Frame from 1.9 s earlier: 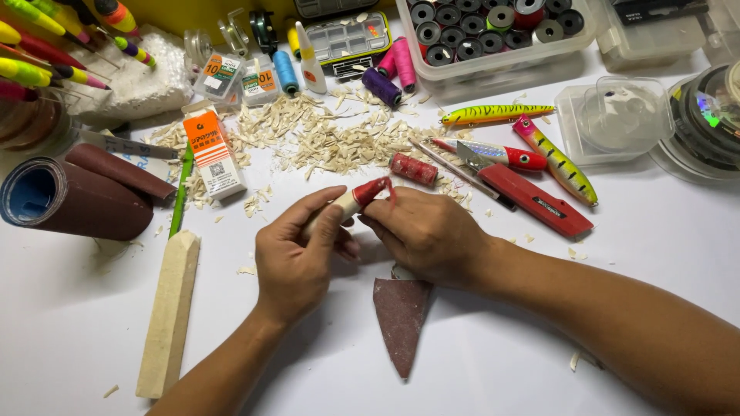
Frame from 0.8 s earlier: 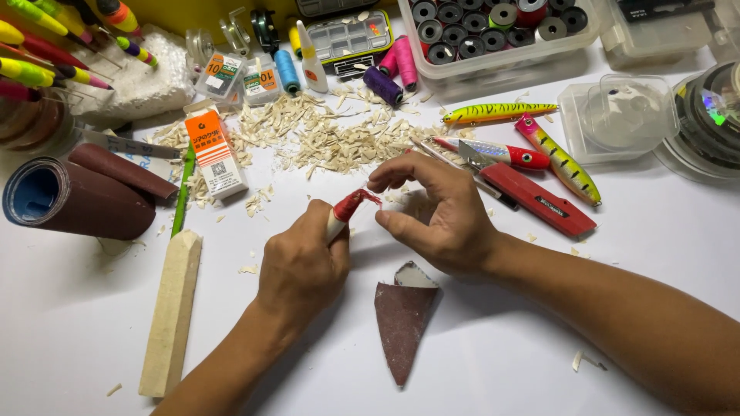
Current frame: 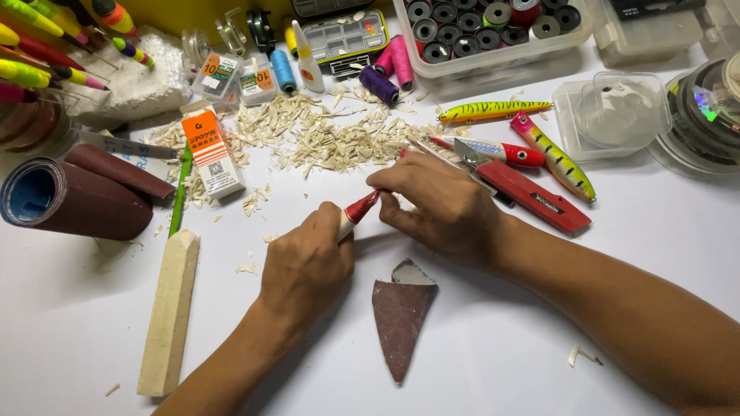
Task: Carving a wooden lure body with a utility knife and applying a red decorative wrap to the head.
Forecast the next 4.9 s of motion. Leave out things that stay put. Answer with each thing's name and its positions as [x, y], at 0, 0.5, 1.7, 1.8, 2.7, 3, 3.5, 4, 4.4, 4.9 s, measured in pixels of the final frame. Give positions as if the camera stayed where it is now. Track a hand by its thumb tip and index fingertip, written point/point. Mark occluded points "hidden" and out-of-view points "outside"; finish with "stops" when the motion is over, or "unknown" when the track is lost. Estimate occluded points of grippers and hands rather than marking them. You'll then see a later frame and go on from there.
wooden lure body with red thread-wrapped head: [350, 217] [346, 216] [344, 216] [345, 215] [341, 214] [339, 214] [334, 214] stops
red utility knife: [526, 191] [545, 216] [417, 205] [417, 206] [406, 202] [408, 180] [401, 196] [394, 189] [399, 166] [398, 192]
left hand: [343, 225]/[335, 233] [335, 229]/[329, 235] [332, 230]/[326, 233] [333, 230]/[326, 233] [333, 230]/[323, 230] [332, 231]/[321, 232] [334, 231]/[322, 239] [336, 226]/[323, 245] stops
right hand: [384, 182]/[369, 180] [465, 159]/[468, 161] [402, 217]/[387, 177] [402, 217]/[386, 179] [390, 214]/[380, 168] [395, 193]/[388, 145] [390, 204]/[372, 158] [380, 199]/[372, 150] [389, 181]/[386, 128] [389, 200]/[374, 154]

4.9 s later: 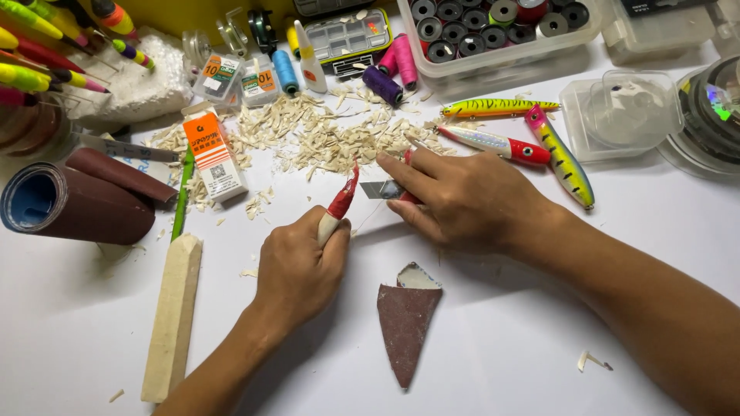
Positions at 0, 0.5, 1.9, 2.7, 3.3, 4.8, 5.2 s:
red utility knife: [406, 195] [415, 175] [409, 199] [404, 203] [404, 194] [418, 190] [412, 194]
right hand: [395, 203]/[379, 156] [399, 182]/[393, 135] [397, 205]/[383, 165] [391, 211]/[376, 170] [388, 200]/[375, 155] [401, 197]/[387, 151] [395, 201]/[382, 155]

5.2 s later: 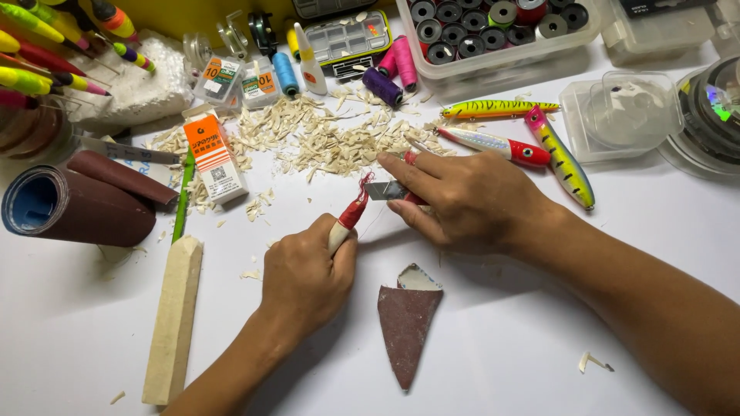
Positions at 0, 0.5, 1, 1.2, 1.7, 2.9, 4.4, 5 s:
red utility knife: [412, 195] [415, 199] [439, 156] [474, 121] [420, 197] [405, 186] [402, 188] [445, 164]
right hand: [395, 203]/[382, 157] [399, 205]/[389, 163] [420, 155]/[421, 110] [448, 125]/[450, 74] [404, 207]/[377, 154] [402, 197]/[365, 172] [400, 195]/[364, 165] [417, 173]/[404, 105]

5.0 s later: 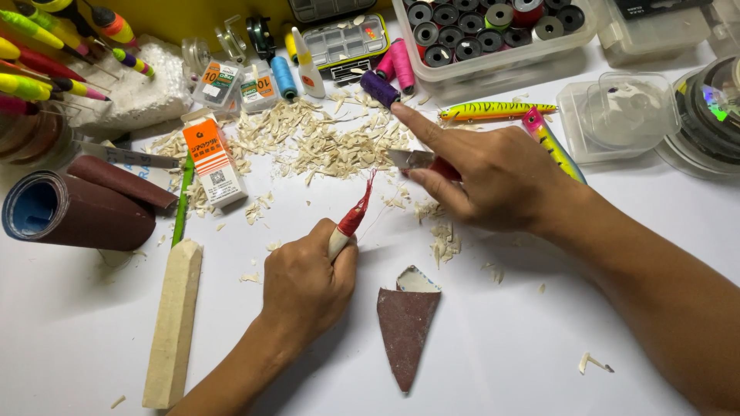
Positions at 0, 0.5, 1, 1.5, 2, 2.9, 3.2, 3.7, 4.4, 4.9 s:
red utility knife: [441, 166] [421, 189] [432, 180] [421, 198] [420, 193] [432, 181] [398, 205] [452, 137] [415, 175] [391, 208]
right hand: [413, 175]/[399, 108] [409, 193]/[381, 131] [419, 188]/[391, 120] [409, 205]/[374, 148] [407, 199]/[376, 142] [414, 187]/[389, 126] [397, 208]/[363, 179] [433, 138]/[418, 88] [407, 183]/[373, 164] [396, 206]/[357, 187]

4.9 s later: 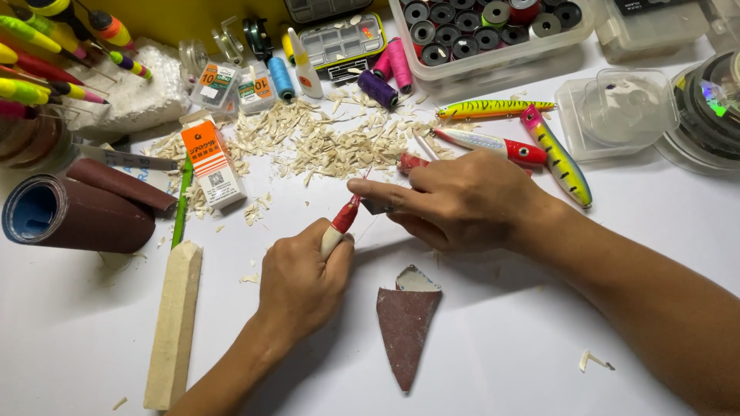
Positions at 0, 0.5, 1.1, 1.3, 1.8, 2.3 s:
red utility knife: [391, 208] [418, 159] [393, 195] [417, 156] [411, 203] [410, 203]
right hand: [395, 206]/[356, 188] [408, 162]/[384, 133] [392, 193]/[361, 176] [406, 164]/[388, 127] [398, 206]/[366, 161] [398, 206]/[366, 160]

